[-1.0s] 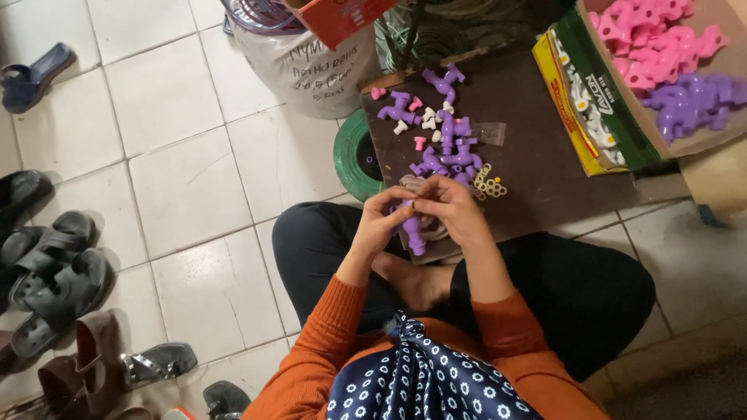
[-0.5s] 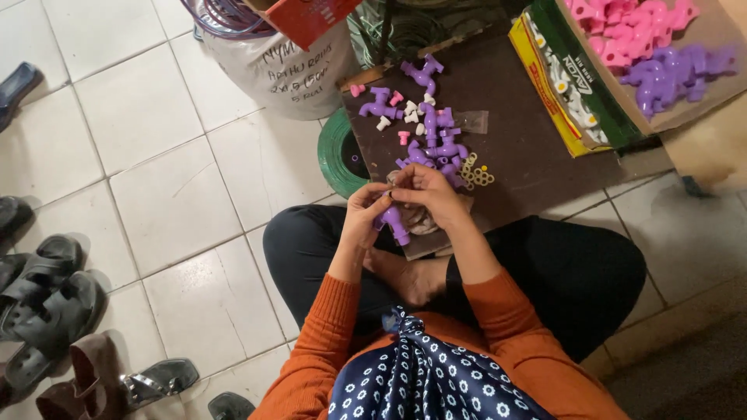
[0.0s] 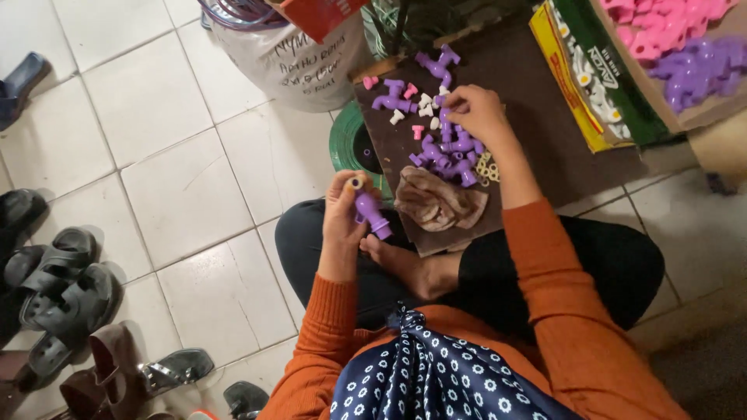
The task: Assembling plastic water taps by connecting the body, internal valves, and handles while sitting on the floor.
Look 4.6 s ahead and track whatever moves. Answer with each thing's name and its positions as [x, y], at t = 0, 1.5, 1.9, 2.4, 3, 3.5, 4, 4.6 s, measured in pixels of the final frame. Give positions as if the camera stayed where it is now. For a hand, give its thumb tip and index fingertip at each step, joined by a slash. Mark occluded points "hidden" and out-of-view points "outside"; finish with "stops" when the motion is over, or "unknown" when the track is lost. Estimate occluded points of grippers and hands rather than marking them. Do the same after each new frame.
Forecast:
purple plastic tap body: [369, 210] [440, 214] [439, 217] [436, 219] [441, 216] [447, 224] stops
purple plastic tap spout: [447, 113] [440, 190] [433, 195] [429, 197] [440, 188] [449, 197] [447, 191] [445, 193]
left hand: [354, 186]/[356, 175] [430, 187]/[436, 173] [427, 189]/[434, 178] [423, 191]/[427, 178] [430, 194]/[430, 181] stops
right hand: [447, 121]/[444, 106] [444, 191]/[434, 184] [435, 193]/[423, 189] [434, 204]/[421, 194] [440, 203]/[432, 183] [449, 208]/[436, 194] [443, 203]/[441, 185] [444, 206]/[434, 191]

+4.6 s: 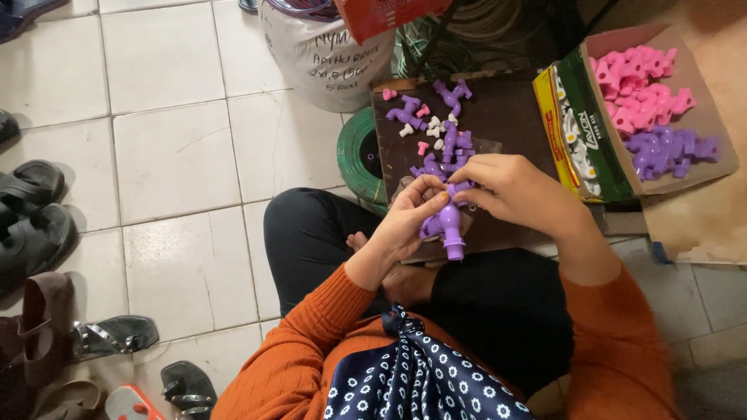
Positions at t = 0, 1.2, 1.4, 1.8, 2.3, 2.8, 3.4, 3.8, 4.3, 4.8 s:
purple plastic tap body: [449, 220] [452, 217] [450, 207] [428, 182] [437, 153] [444, 151] [474, 158] [465, 164] [481, 136] [485, 140]
purple plastic tap spout: [460, 188] [463, 184] [458, 176] [453, 163] [465, 136] [464, 134] [487, 145] [479, 158] [495, 149] [501, 161]
left hand: [443, 195]/[444, 186] [445, 194]/[436, 189] [446, 185]/[431, 180] [453, 177]/[445, 159] [461, 152]/[455, 139] [467, 151]/[459, 130] [497, 162]/[492, 144] [482, 169]/[476, 155] [467, 132]/[475, 116] [474, 151]/[460, 123]
right hand: [456, 199]/[451, 185] [453, 197]/[454, 179] [447, 185]/[450, 171] [444, 171]/[449, 144] [464, 129]/[472, 123] [476, 120]/[477, 122] [501, 122]/[498, 137] [476, 145]/[487, 142] [477, 174]/[483, 158] [498, 169]/[519, 143]

